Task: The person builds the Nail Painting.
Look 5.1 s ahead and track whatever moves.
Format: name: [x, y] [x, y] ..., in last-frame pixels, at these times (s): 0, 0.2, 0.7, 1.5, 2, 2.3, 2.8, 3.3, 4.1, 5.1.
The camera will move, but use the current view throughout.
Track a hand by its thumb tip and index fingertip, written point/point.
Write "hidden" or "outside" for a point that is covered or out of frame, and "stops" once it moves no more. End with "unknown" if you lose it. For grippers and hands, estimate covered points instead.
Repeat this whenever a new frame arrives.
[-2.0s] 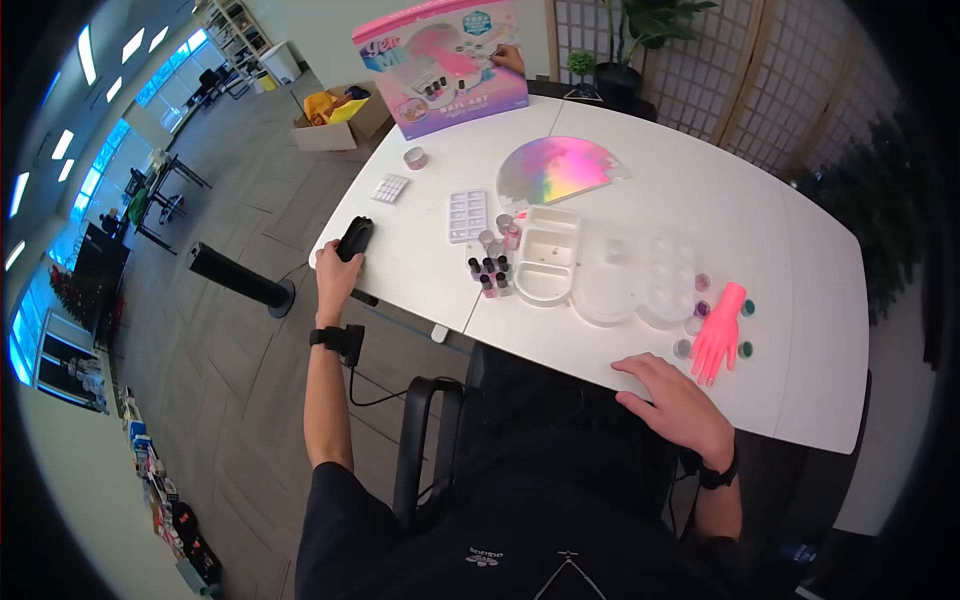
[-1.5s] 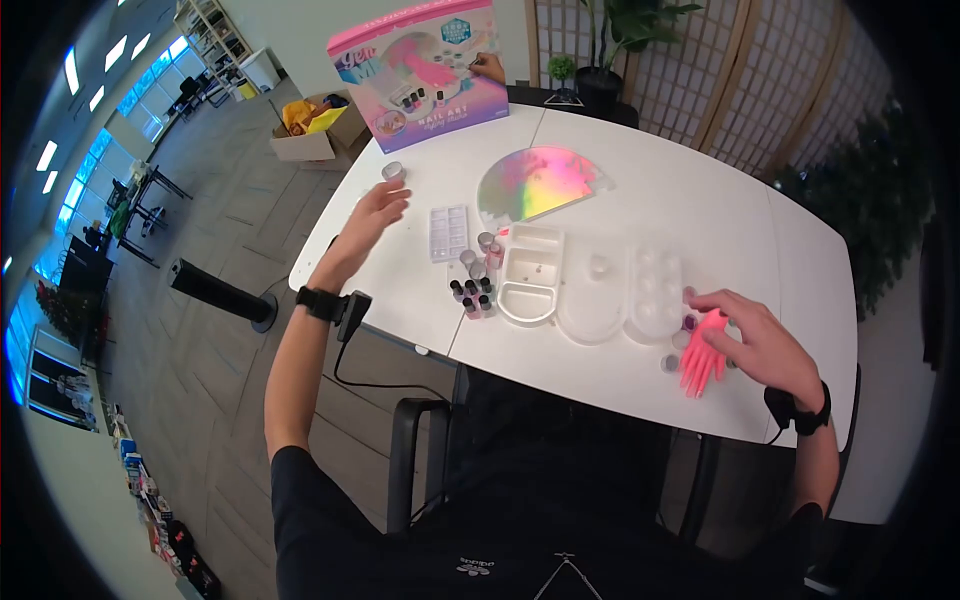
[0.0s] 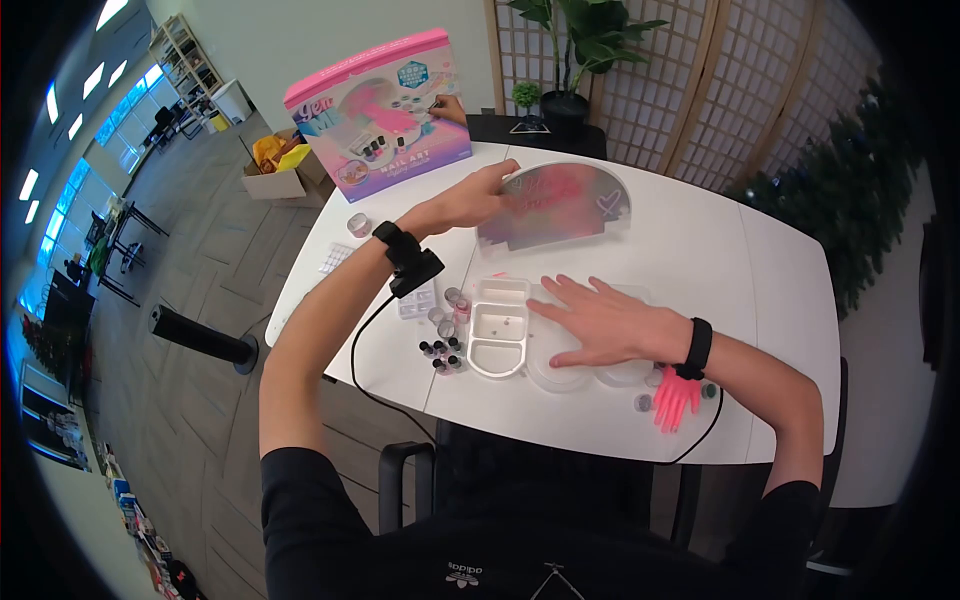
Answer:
holographic semicircular panel: [555, 206] [576, 220] [586, 237] [588, 263] [590, 267] [588, 270] [588, 268] [592, 268] [575, 266] [575, 266]
purple glitter pot: hidden hidden hidden hidden hidden hidden hidden hidden [666, 369] [622, 313]
left hand: [521, 205]/[522, 187] [533, 213]/[541, 196] [537, 223]/[549, 210] [525, 257]/[561, 238] [527, 262]/[557, 234] [535, 251]/[556, 195] [575, 241]/[563, 244] [572, 252]/[562, 251] [580, 413]/[602, 391] [563, 417]/[585, 392]
right hand: [555, 363]/[537, 300] [562, 384]/[538, 321] [568, 383]/[541, 323] [566, 383]/[541, 324] [566, 382]/[540, 325] [610, 344]/[598, 300] [590, 371]/[577, 318] [583, 376]/[566, 311] [678, 379]/[678, 366] [628, 321]/[627, 311]

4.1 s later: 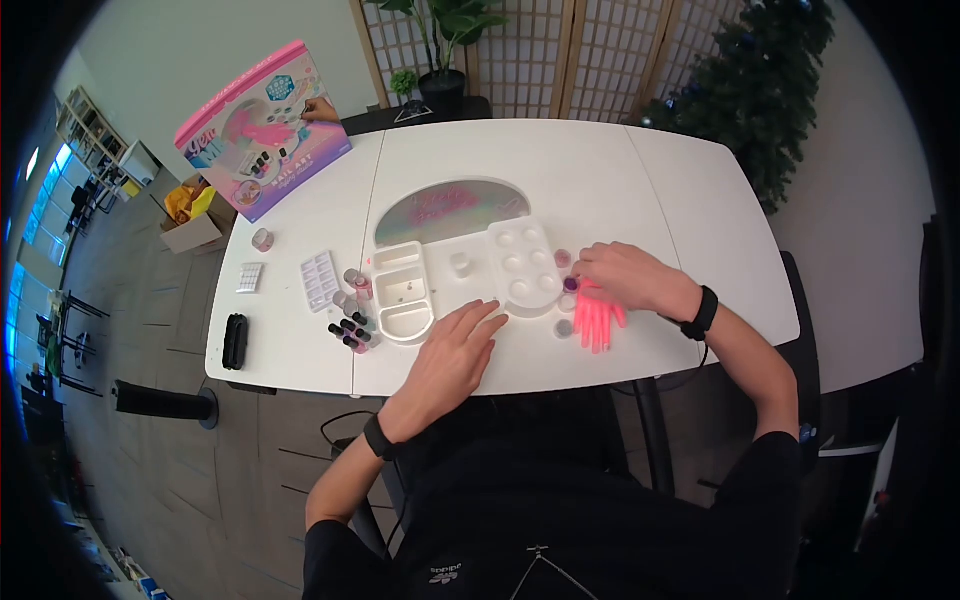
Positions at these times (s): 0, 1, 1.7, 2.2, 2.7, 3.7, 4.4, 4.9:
purple glitter pot: [570, 283] [509, 242] stops
green glitter pot: hidden [632, 302] [632, 302] [632, 294] [534, 238] stops
pink glitter pot: [562, 258] [562, 258] [562, 258] [562, 258] [562, 258] [564, 257] [512, 266] [513, 267]
right hand: [586, 290]/[583, 278] [516, 248]/[512, 239] [593, 253]/[586, 241] [635, 305]/[632, 295] [547, 249]/[534, 239] [566, 266]/[572, 257] [519, 278]/[514, 265] [515, 276]/[516, 266]

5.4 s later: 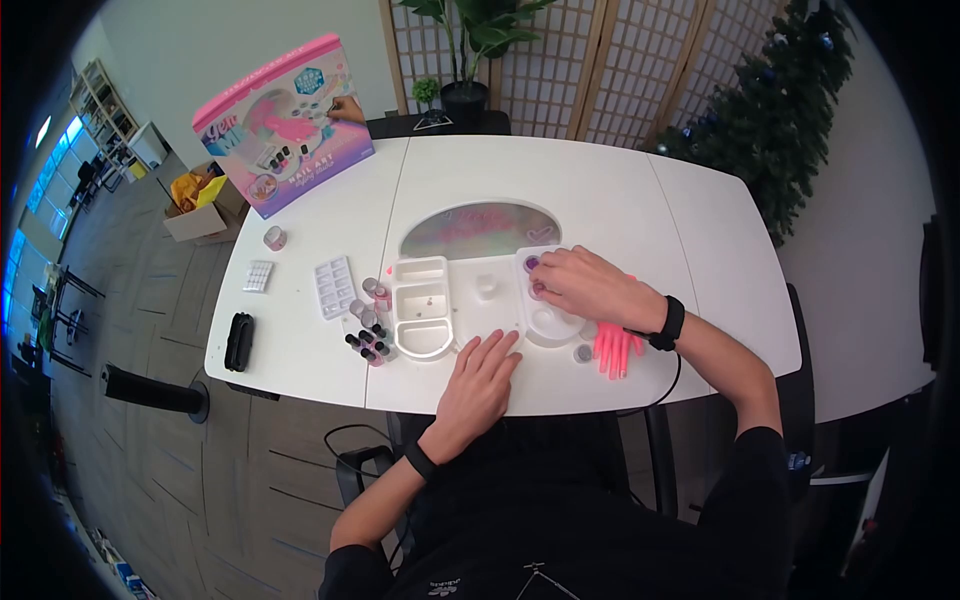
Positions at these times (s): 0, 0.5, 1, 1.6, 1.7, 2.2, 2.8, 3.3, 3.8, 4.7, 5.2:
teal glitter pot: [644, 289] [644, 289] [641, 288] [599, 271] [578, 281] [565, 285] stops
silver glitter pot: [582, 352] [582, 352] [582, 352] [582, 352] [582, 352] [582, 352] [580, 356] [545, 313] stops
white glitter pot: [586, 331] [586, 331] [586, 331] [586, 331] [586, 331] [586, 331] hidden hidden hidden [573, 314] hidden
right hand: [542, 292]/[543, 285] [544, 292]/[541, 283] [654, 290]/[649, 278] [611, 280]/[607, 265] [589, 290]/[583, 275] [577, 297]/[573, 283] [587, 364]/[588, 347] [554, 323]/[548, 304] [566, 322]/[562, 307] [584, 324]/[585, 309] [565, 328]/[568, 318]

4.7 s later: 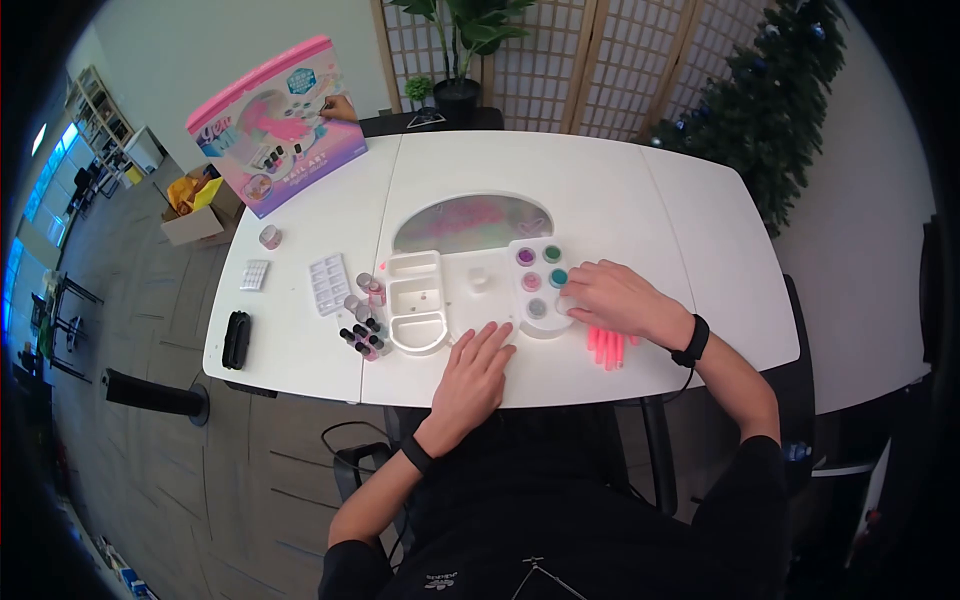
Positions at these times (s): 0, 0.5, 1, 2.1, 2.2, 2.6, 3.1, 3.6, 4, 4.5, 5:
pale pink nail polish bottle: [348, 336] [348, 336] hidden [398, 326] stops
magenta nail polish bottle: [362, 333] [362, 333] [362, 333] [362, 333] [362, 333] [362, 333] [381, 355] [406, 381] [439, 377] [440, 350] [412, 321]
pink nail polish bottle: [365, 349] [365, 349] [365, 349] [365, 349] [365, 349] [365, 349] [361, 350] [400, 394] [469, 359] [480, 343] [471, 363]
left hand: [495, 371]/[508, 349] [495, 370]/[508, 350] [355, 332]/[356, 314] [397, 333]/[391, 310] [391, 334]/[386, 307] [357, 343]/[353, 323] [367, 357]/[360, 338] [395, 397]/[389, 379] [434, 375]/[427, 357] [440, 343]/[431, 325] [420, 326]/[412, 312]
right hand: [577, 314]/[578, 300] [557, 318]/[560, 309] [533, 348]/[531, 334] [486, 386]/[476, 377] [485, 386]/[477, 377] [487, 384]/[477, 376] [486, 383]/[478, 376] [452, 408]/[439, 375] [470, 370]/[458, 358] [481, 355]/[466, 353] [465, 375]/[462, 363]

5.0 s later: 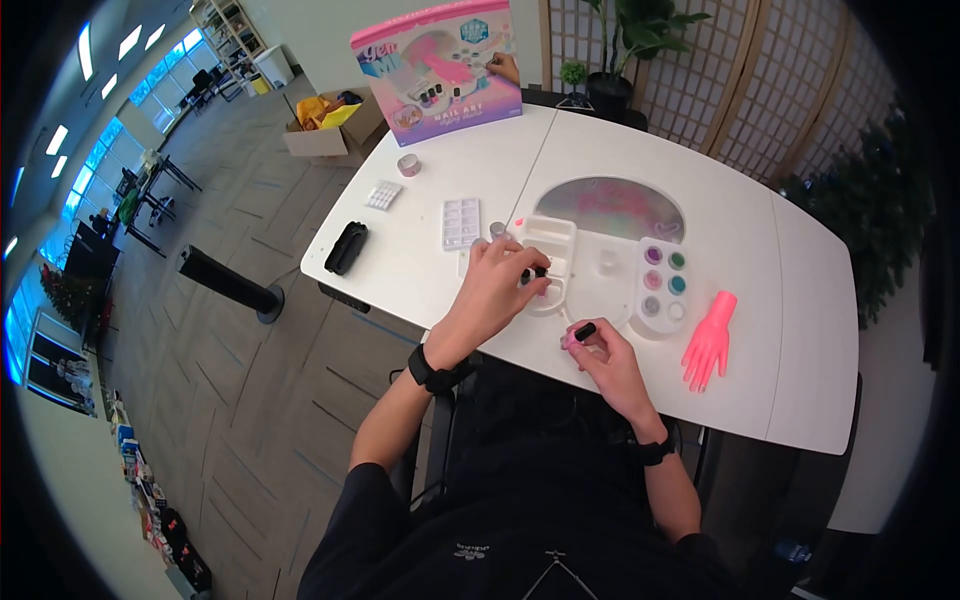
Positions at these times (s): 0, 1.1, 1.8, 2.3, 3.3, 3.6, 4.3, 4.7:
pink nail polish bottle: [579, 336] [542, 331] [537, 319] stops
green nail polish bottle: [495, 272] [495, 272] hidden hidden [579, 323] [556, 278] stops
light blue nail polish bottle: [493, 289] [493, 289] [493, 289] [491, 290] [604, 327] [646, 336] [643, 351] [647, 350]
left hand: [546, 284]/[543, 269] [537, 339]/[548, 321] [497, 299]/[499, 278] [492, 298]/[494, 283] [569, 327]/[579, 307] [556, 284]/[558, 268] [539, 268]/[546, 241] [471, 255]/[481, 242]
right hand: [571, 344]/[570, 333] [551, 342]/[546, 320] [561, 352]/[560, 329] [563, 352]/[560, 330] [599, 345]/[605, 321] [638, 347]/[647, 332] [645, 359]/[658, 339] [601, 384]/[602, 383]

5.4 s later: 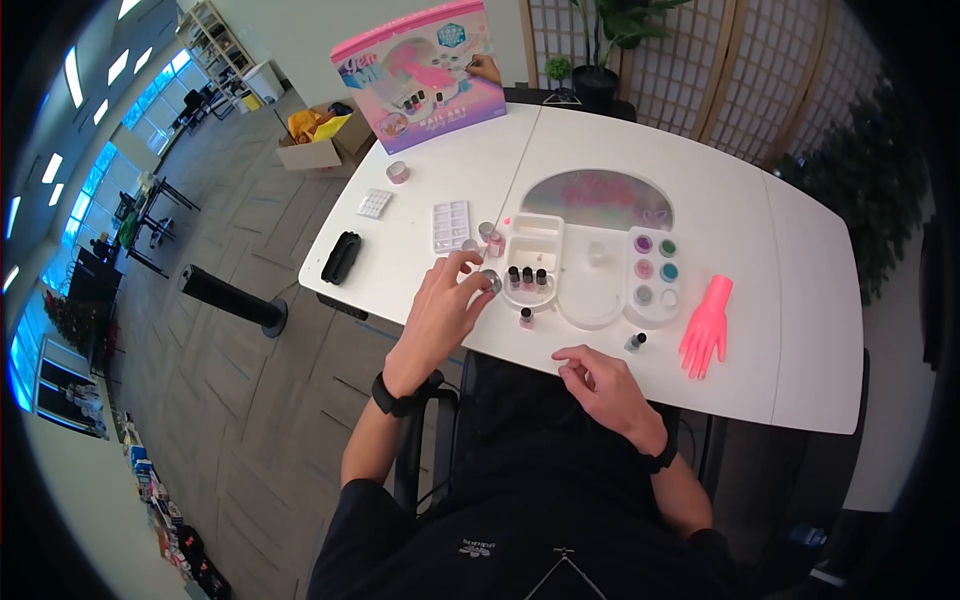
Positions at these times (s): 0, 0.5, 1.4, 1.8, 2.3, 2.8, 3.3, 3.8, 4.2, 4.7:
small jar of blue decorations: [490, 282] [548, 351] [557, 341] [561, 344] [565, 352] [552, 354] [558, 353] [571, 348] [567, 350] [558, 350]
left hand: [489, 299]/[485, 289] [532, 369]/[543, 353] [545, 357]/[553, 355] [547, 360]/[561, 344] [550, 355]/[557, 366] [540, 332]/[551, 342] [538, 355]/[552, 359] [555, 382]/[564, 356] [558, 370]/[556, 357] [552, 360]/[548, 354]
right hand: [561, 373]/[557, 356] [549, 364]/[548, 342] [558, 356]/[564, 345] [557, 357]/[566, 355] [556, 361]/[564, 362] [558, 372]/[560, 361] [557, 374]/[561, 352] [574, 352]/[569, 357] [576, 349]/[562, 356] [564, 359]/[565, 357]

